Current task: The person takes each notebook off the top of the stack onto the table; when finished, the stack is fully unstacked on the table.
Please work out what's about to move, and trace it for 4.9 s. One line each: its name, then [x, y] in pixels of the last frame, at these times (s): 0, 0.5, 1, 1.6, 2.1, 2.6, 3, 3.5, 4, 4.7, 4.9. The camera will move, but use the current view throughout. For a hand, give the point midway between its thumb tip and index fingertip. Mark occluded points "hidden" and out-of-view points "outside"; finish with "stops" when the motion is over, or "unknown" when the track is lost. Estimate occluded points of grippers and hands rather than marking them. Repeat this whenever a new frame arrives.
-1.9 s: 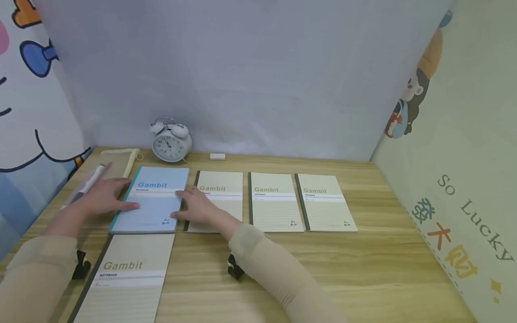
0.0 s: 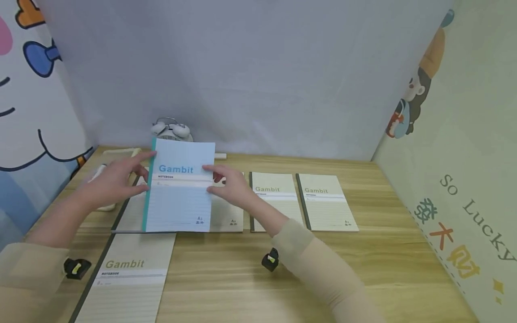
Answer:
blue Gambit notebook: [180, 184] [198, 216] [210, 259] [208, 278] stops
cream Gambit notebook: [139, 203] [139, 203] [139, 203] [139, 203] [139, 203] [139, 203] [139, 203] [139, 203] [153, 199] [153, 196] [154, 194]
left hand: [157, 169] [173, 198] [187, 236] [186, 255] [185, 253] [165, 209] [149, 195] [141, 196] [140, 198] [141, 196] [139, 193]
right hand: [205, 177] [222, 201] [234, 240] [232, 259] [230, 254] [220, 222] [201, 208] [181, 209] [176, 206] stops

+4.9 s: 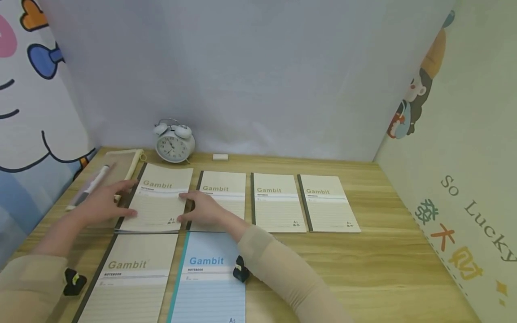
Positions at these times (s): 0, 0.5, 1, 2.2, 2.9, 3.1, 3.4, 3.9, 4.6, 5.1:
cream Gambit notebook: [158, 196] [160, 190] [172, 178] [250, 207] [285, 248] [285, 255] [287, 271] [288, 278] stops
left hand: [142, 194] [139, 181] [152, 170] [222, 187] [258, 228] [261, 236] [263, 250] [265, 258] [258, 248] [207, 200]
right hand: [180, 203] [186, 196] [202, 178] [273, 196] [302, 227] [302, 236] [301, 251] [299, 258] [292, 244] [256, 205]

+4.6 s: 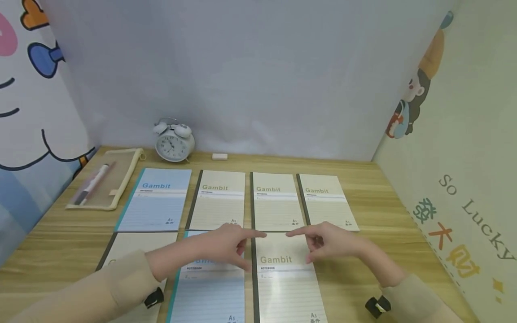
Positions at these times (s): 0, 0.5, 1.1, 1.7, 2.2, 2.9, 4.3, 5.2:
blue Gambit notebook: [157, 199] [157, 199] [157, 199] [157, 199] [156, 199] [156, 197] [185, 153] [263, 171]
left hand: [257, 246] [206, 199] [157, 187] [148, 193] [145, 194] [143, 190] [170, 144] [240, 163]
right hand: [291, 243] [255, 203] [208, 190] [183, 201] [181, 205] [183, 202] [211, 164] [283, 158]

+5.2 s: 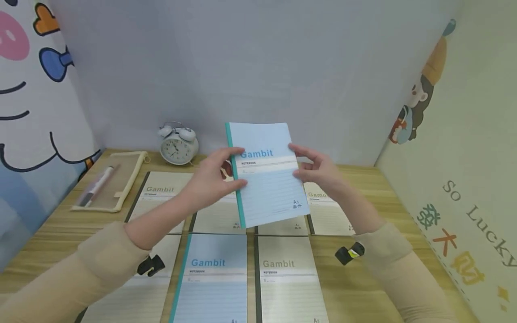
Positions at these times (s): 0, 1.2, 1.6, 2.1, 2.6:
blue Gambit notebook: [267, 173] [355, 265] [358, 280] [356, 283] [356, 284]
left hand: [244, 166] [325, 250] [328, 263] [324, 267] [320, 266]
right hand: [286, 161] [364, 247] [363, 261] [357, 262] [352, 255]

